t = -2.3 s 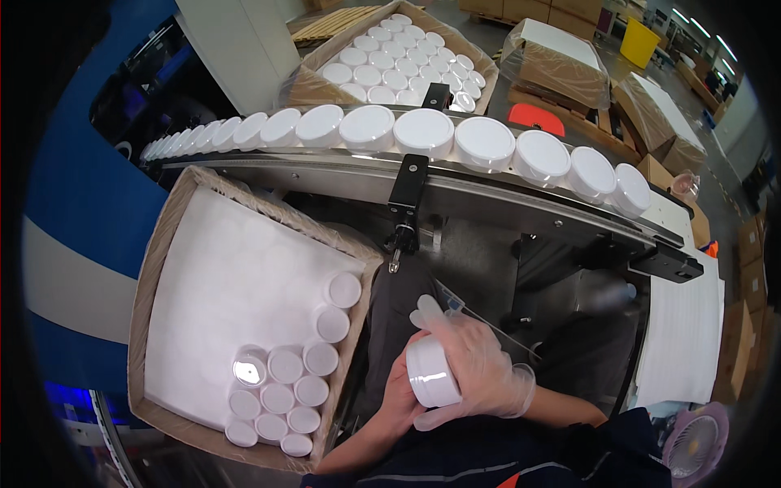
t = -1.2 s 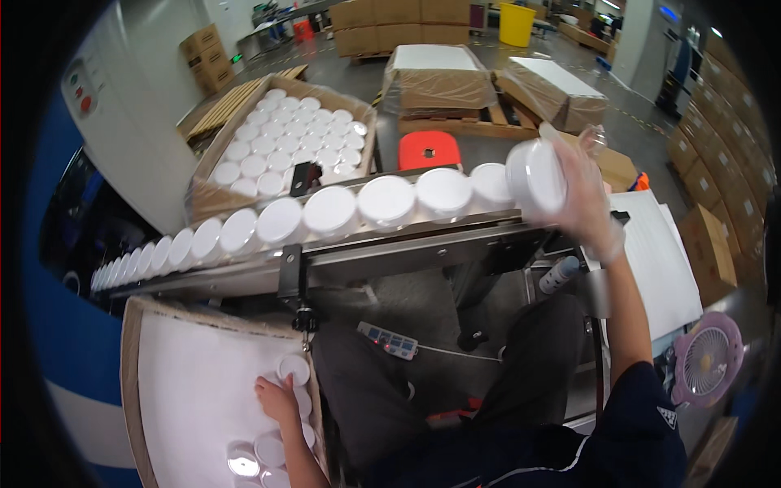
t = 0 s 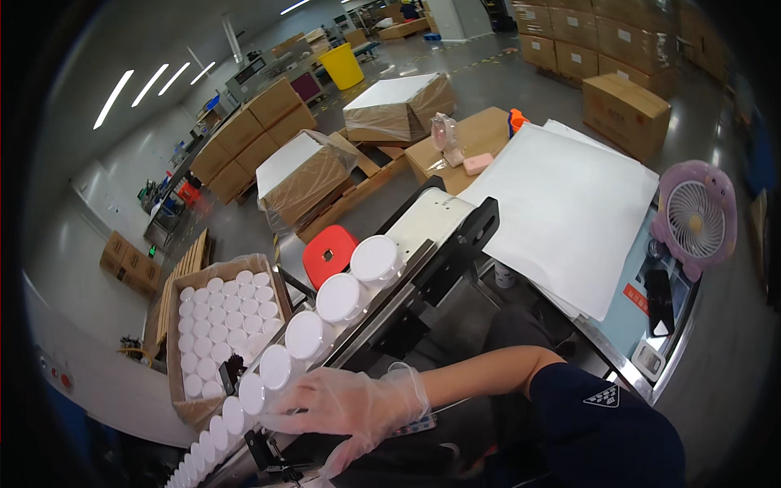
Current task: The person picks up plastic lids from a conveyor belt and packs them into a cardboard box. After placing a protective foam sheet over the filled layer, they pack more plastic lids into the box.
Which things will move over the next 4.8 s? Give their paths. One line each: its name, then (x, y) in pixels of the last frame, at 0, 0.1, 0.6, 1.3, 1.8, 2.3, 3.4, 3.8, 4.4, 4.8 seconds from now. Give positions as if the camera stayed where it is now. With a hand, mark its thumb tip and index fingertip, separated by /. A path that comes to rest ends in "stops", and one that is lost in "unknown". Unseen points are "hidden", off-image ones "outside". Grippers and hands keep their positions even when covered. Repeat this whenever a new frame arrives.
white plastic lid: hidden hidden hidden outside outside (291, 407) (336, 293) (280, 354) stops
white plastic lid: outside outside outside outside outside outside outside outside outside (368, 452)
right hand: (339, 476)/(276, 417) (341, 474)/(279, 415) (351, 485)/(286, 441) outside/(315, 471) outside/(317, 437) (318, 395)/(292, 321) (322, 280)/(329, 227) (340, 301)/(338, 260) outside/(342, 474) outside/(340, 408)

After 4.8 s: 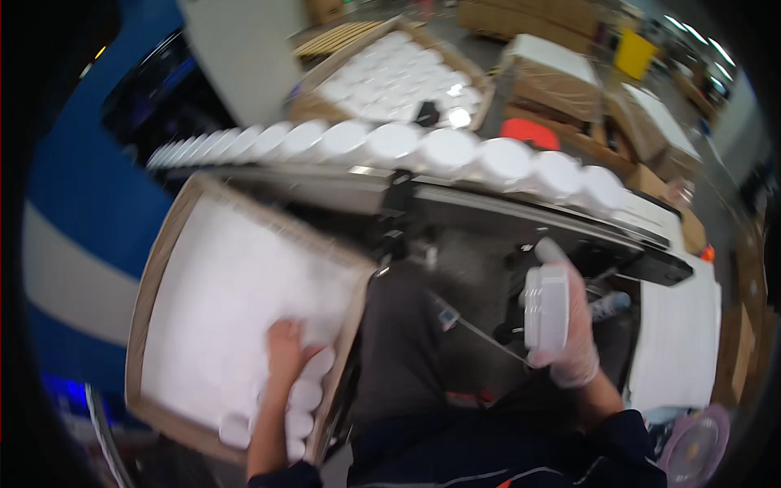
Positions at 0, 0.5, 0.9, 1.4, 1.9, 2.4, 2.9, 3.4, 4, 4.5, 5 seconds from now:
white plastic lid: (547, 310) (600, 184) (655, 195) stops
white plastic lid: hidden hidden hidden hidden (442, 292) (625, 211) (645, 177) (605, 193) (616, 191) stops
white plastic lid: hidden hidden hidden hidden hidden hidden hidden hidden hidden (432, 295) (516, 293)
left hand: (324, 350)/(305, 326) (307, 365)/(285, 340) (302, 363)/(291, 333) (272, 348)/(242, 325) (392, 319)/(353, 304) (300, 338)/(270, 324) (251, 425)/(230, 402) (254, 433)/(236, 403) (229, 399)/(206, 398) (413, 319)/(379, 290) (450, 386)/(440, 316)
right hand: (528, 357)/(546, 255) (601, 201)/(604, 157) (591, 213)/(622, 154) (511, 330)/(512, 226) (454, 378)/(490, 269) (590, 258)/(619, 179) (628, 195)/(654, 165) (593, 212)/(613, 184) (589, 181)/(614, 146) (481, 364)/(508, 242) (510, 344)/(525, 228)

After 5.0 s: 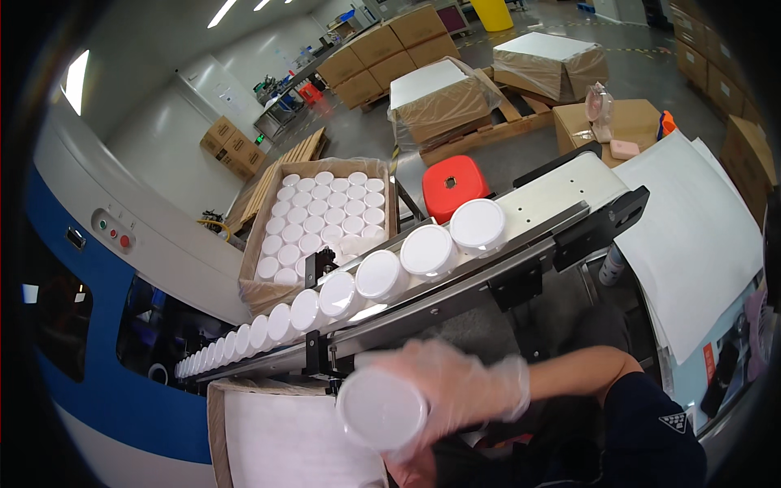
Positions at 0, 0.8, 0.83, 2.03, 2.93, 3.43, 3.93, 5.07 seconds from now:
white plastic lid: (381, 409) (521, 200) (522, 203) (490, 227) hidden hidden hidden hidden
white plastic lid: hidden hidden hidden (396, 434) (442, 317) (509, 201) (538, 139) (508, 216)
white plastic lid: hidden hidden hidden (367, 474) (367, 474) (367, 474) (372, 459) (347, 459)
left hand: (401, 475)/(380, 426) outside outside (421, 436)/(391, 444) outside outside (384, 463)/(367, 465) (358, 472)/(352, 462)
right hand: (404, 443)/(373, 351) (520, 211)/(520, 174) (517, 208)/(521, 176) (407, 457)/(390, 385) (455, 320)/(434, 284) unknown

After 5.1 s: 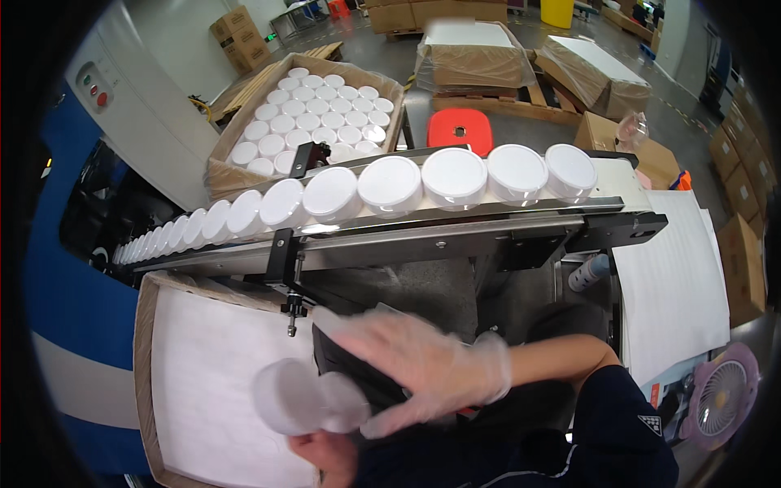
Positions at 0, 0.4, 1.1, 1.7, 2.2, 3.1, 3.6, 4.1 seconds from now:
white plastic lid: (290, 396) (390, 395) (555, 127) (552, 167) (443, 176) stops
white foam sheet: (226, 384) (226, 384) (235, 385) (197, 353) (163, 155) (709, 270) (683, 285) (686, 296)
left hand: (300, 414)/(294, 400) (440, 475)/(399, 402) (181, 454)/(184, 457) (137, 464)/(134, 459) (519, 452)/(518, 417) (326, 352)/(325, 335) (241, 340)/(234, 332) (249, 346)/(237, 335)
right hand: (372, 428)/(342, 323) (406, 456)/(367, 338) (555, 164)/(569, 91) (560, 172)/(556, 138) (466, 479)/(433, 402) (670, 324)/(661, 324) (649, 327)/(642, 325) (649, 316)/(621, 315)

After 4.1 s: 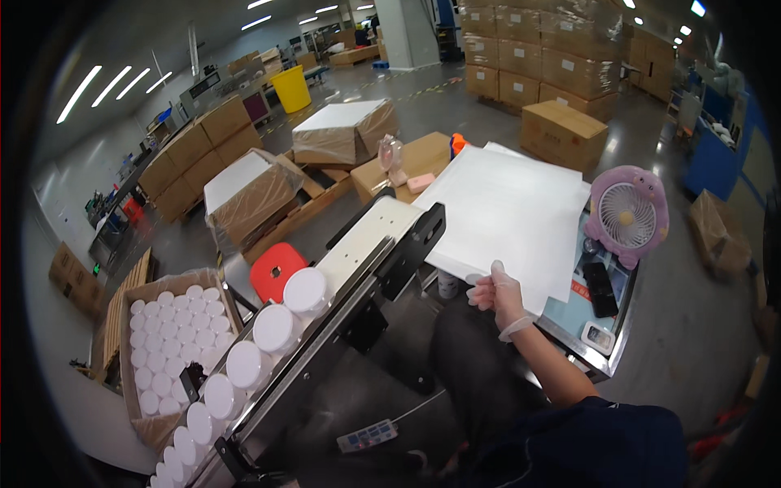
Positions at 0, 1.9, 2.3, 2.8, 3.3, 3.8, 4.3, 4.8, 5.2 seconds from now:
white plastic lid: hidden hidden outside (327, 480) (269, 301) (291, 299) (275, 319) (205, 421) (205, 421)
right hand: (497, 263)/(478, 286) (365, 430)/(365, 450) outside/(274, 471) outside/(290, 469) (322, 282)/(281, 233) (316, 313)/(276, 274) (269, 343)/(237, 294) (305, 344)/(294, 312) (333, 425)/(305, 388)

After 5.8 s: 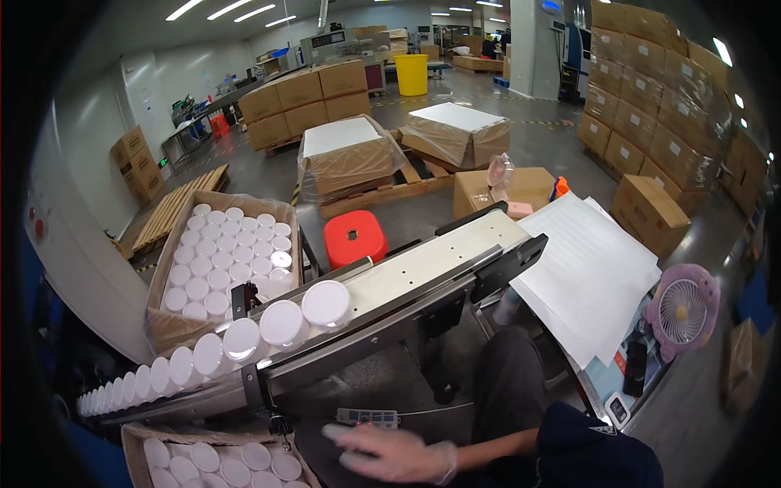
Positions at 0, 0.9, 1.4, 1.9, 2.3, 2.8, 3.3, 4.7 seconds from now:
white plastic lid: hidden (436, 266) (399, 260) (333, 305) (313, 306) stops
white plastic lid: (156, 453) (156, 453) (159, 453) (160, 455) (160, 455) (158, 450) (284, 464) (350, 270)
left hand: outside (166, 475)/(153, 476) (169, 465)/(144, 454) (172, 469)/(141, 452) (172, 466)/(142, 452) (167, 463)/(148, 459) (308, 471)/(286, 480) unknown
right hand: (349, 467)/(333, 433) (417, 312)/(418, 234) (401, 289)/(375, 231) (335, 330)/(315, 264) (358, 349)/(354, 284) (410, 373)/(383, 334) outside/(291, 438) (357, 301)/(343, 245)

